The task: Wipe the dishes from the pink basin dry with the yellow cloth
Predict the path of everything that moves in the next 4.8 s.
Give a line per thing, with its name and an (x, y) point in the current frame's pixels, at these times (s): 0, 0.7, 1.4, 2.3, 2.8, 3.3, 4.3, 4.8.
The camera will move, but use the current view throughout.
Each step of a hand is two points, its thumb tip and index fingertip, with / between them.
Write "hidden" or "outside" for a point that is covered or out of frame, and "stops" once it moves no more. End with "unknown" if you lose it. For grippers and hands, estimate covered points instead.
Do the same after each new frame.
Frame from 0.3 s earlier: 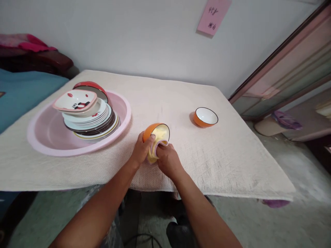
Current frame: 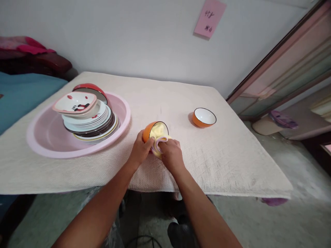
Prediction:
yellow cloth with purple trim: (159, 138) (168, 137) (174, 144) (195, 132) (169, 127) (185, 129) (179, 129) (190, 132)
orange bowl with white inside: (155, 133) (155, 141) (155, 135) (155, 136) (161, 140) (164, 138) (160, 140) (169, 139)
left hand: (153, 137)/(151, 133) (161, 150)/(158, 137) (153, 144)/(144, 127) (144, 143)/(147, 126) (149, 145)/(154, 133) (155, 143)/(153, 131) (149, 140)/(152, 131) (158, 138)/(157, 137)
right hand: (160, 148)/(157, 147) (165, 142)/(164, 137) (179, 140)/(177, 138) (189, 137)/(189, 132) (170, 142)/(170, 131) (173, 138)/(175, 132) (171, 141)/(174, 133) (180, 140)/(182, 134)

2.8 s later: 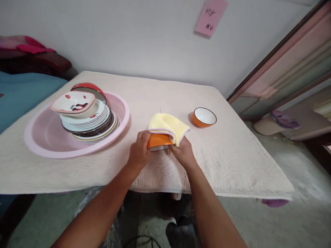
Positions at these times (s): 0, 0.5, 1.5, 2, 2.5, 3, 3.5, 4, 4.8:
yellow cloth with purple trim: (169, 127) (185, 129) (179, 129) (189, 132) (185, 137) (187, 152) (184, 155) (181, 157) (181, 157)
orange bowl with white inside: (160, 141) (163, 138) (159, 140) (167, 139) (160, 135) (172, 143) (169, 127) (218, 107) (214, 113)
left hand: (147, 145)/(153, 133) (154, 143)/(152, 131) (148, 140)/(151, 131) (157, 138)/(156, 137) (159, 141)/(161, 140) (166, 149)/(166, 153) (164, 140)/(165, 144) (204, 114)/(205, 116) (206, 109)/(204, 113)
right hand: (169, 142)/(169, 131) (173, 138)/(174, 132) (171, 141)/(174, 133) (179, 140)/(181, 134) (177, 146)/(175, 134) (196, 138)/(183, 144) unknown

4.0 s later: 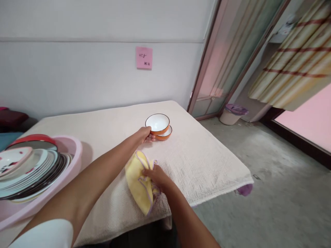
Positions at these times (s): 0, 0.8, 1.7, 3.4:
yellow cloth with purple trim: (141, 180) (141, 180) (107, 172) (108, 180)
left hand: (152, 132)/(154, 133) (157, 126)/(158, 130) (95, 168)/(102, 162) unknown
right hand: (143, 172)/(143, 170) (143, 172)/(143, 170) (118, 171)/(118, 165) (108, 172)/(110, 169)

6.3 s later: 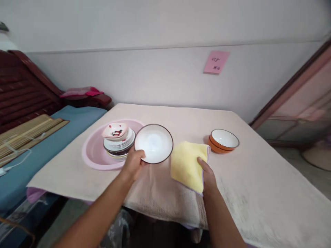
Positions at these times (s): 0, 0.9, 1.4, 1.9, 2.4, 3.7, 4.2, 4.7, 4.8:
yellow cloth with purple trim: (188, 165) (177, 164) (183, 167) (177, 171) (181, 167) (175, 165) (172, 164) (175, 166) (172, 165)
red bowl with white inside: (154, 143) (175, 157) (176, 157) (173, 163) (177, 159) (172, 158) stops
left hand: (151, 156)/(150, 141) (172, 165)/(168, 151) (175, 160)/(170, 149) (167, 150)/(173, 157) (176, 160)/(173, 154) (169, 158)/(166, 150) (168, 157)/(168, 149) stops
right hand: (198, 159)/(191, 156) (174, 175)/(172, 167) (173, 171)/(171, 166) (168, 182)/(165, 174) (171, 174)/(169, 168) (169, 176)/(166, 170) (167, 176)/(165, 167) stops

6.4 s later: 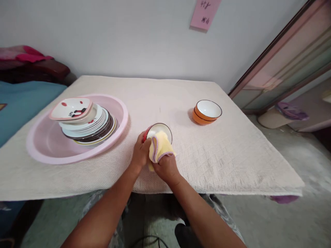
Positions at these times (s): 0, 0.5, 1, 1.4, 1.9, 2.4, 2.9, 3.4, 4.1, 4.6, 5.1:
yellow cloth with purple trim: (160, 147) (158, 145) (161, 141) (165, 139) (190, 132) (162, 144) (160, 143) (163, 141) (170, 151) (171, 149) (169, 153)
red bowl with white inside: (158, 136) (156, 136) (152, 137) (155, 136) (157, 135) (155, 137) (154, 136) (154, 133) (162, 145) (165, 141) (162, 146)
left hand: (150, 138)/(151, 131) (149, 137)/(148, 129) (146, 137)/(148, 130) (154, 140)/(148, 127) (152, 141)/(148, 129) (153, 142)/(149, 130) (152, 141)/(148, 129) (152, 141)/(146, 126) (157, 156)/(160, 133) (160, 153)/(157, 131) (159, 154)/(160, 136)
right hand: (152, 157)/(151, 152) (164, 153)/(159, 146) (160, 150)/(161, 137) (162, 142)/(165, 134) (190, 135)/(188, 132) (157, 156)/(154, 151) (159, 154)/(153, 148) (176, 143)/(173, 140) (170, 140)/(173, 134) (175, 139)/(176, 138) (167, 143)/(169, 137)

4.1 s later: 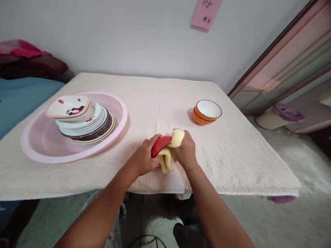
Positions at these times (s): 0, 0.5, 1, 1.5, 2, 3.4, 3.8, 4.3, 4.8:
yellow cloth with purple trim: (170, 152) (171, 150) (169, 153) (168, 160) (169, 156) (170, 152) (167, 163) (169, 156) (168, 156)
left hand: (157, 156)/(160, 133) (159, 153)/(157, 131) (159, 155)/(160, 136) (157, 157)/(161, 137) (158, 153)/(159, 138) (158, 153)/(158, 133) (158, 158)/(163, 145) (156, 153)/(159, 136) (152, 149)/(158, 131)
right hand: (170, 140)/(173, 134) (175, 139)/(175, 139) (166, 143)/(168, 137) (169, 143)/(173, 138) (171, 141)/(176, 135) (175, 140)/(177, 136) (163, 145)/(162, 139) (172, 143)/(174, 139) (173, 146)/(171, 138)

